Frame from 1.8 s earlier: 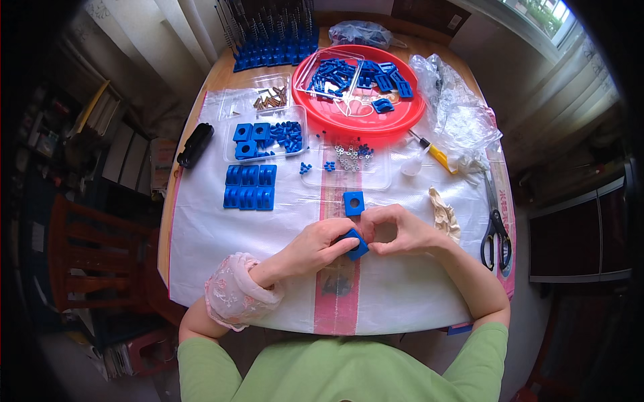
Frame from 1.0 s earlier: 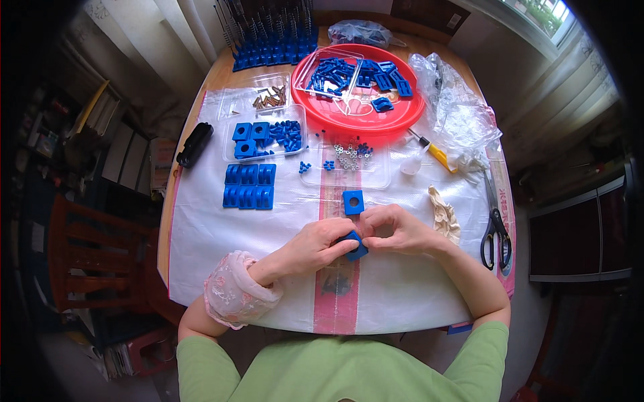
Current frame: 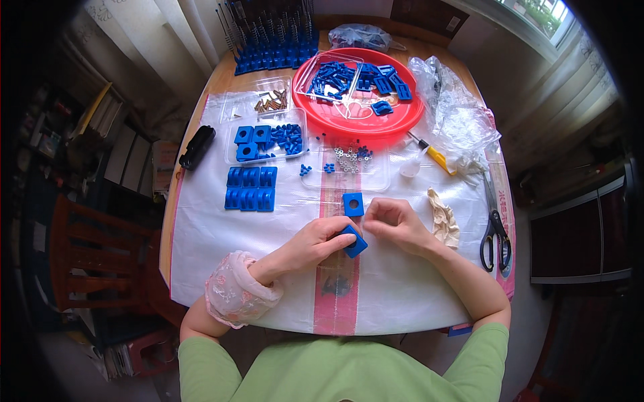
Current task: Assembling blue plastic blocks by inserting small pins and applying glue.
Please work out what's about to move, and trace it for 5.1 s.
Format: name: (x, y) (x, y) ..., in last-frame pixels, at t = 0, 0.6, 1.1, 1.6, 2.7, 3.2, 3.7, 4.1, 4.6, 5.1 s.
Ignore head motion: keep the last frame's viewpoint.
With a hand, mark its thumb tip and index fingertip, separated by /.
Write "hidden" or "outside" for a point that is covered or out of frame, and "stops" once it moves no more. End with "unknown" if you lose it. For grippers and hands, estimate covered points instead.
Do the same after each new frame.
blue square plastic block with hole: (353, 242) (355, 242) (356, 232) (353, 225) (211, 180) stops
left hand: (354, 239)/(357, 240) (356, 242)/(360, 238) (352, 233)/(362, 228) (355, 235)/(359, 221) (211, 179)/(207, 176) (208, 177)/(210, 176) (240, 191)/(238, 179) (350, 224)/(355, 214) (368, 223)/(376, 214) (362, 229)/(369, 224)
right hand: (370, 227)/(371, 229) (368, 209)/(366, 220) (368, 223)/(364, 217) (363, 227)/(363, 220) (365, 221)/(358, 220) (375, 217)/(364, 217) (387, 207)/(386, 220) (380, 205)/(383, 227) (374, 213)/(373, 234) (368, 226)/(374, 236)

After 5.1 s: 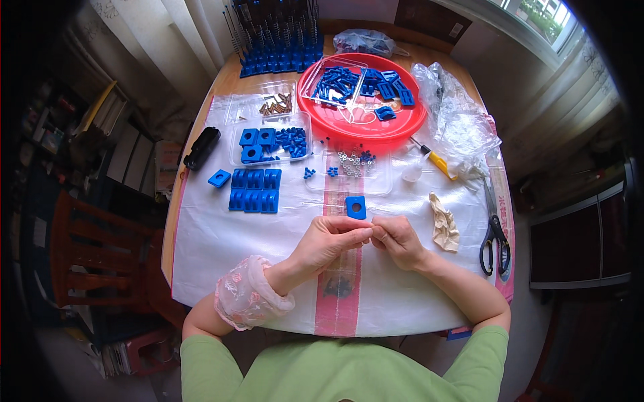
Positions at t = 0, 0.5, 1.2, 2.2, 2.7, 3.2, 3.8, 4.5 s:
left hand: (364, 232)/(371, 227) (364, 234)/(373, 228) (365, 235)/(373, 230) (364, 236)/(369, 234) (363, 226)/(372, 225) (366, 233)/(373, 236) (261, 198)/(264, 194) (340, 220)/(360, 223)
right hand: (370, 229)/(376, 239) (371, 230)/(378, 241) (370, 232)/(377, 242) (370, 237)/(377, 241) (375, 227)/(381, 251) (374, 239)/(386, 258) (366, 222)/(365, 210) (366, 229)/(371, 203)

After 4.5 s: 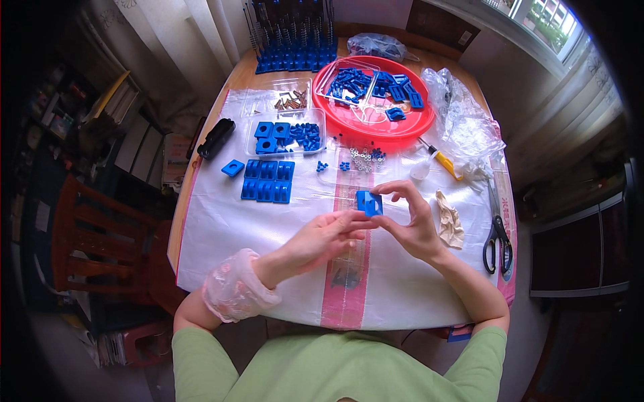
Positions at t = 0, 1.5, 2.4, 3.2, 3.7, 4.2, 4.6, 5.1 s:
blue square plastic block with hole: (373, 204) (365, 216) (364, 215) (366, 219) stops
small white glue bottle: (421, 171) (438, 177) (449, 202) stops
right hand: (377, 220)/(382, 195) (431, 184)/(440, 176) (454, 199)/(444, 197) (456, 202)/(449, 202) stops

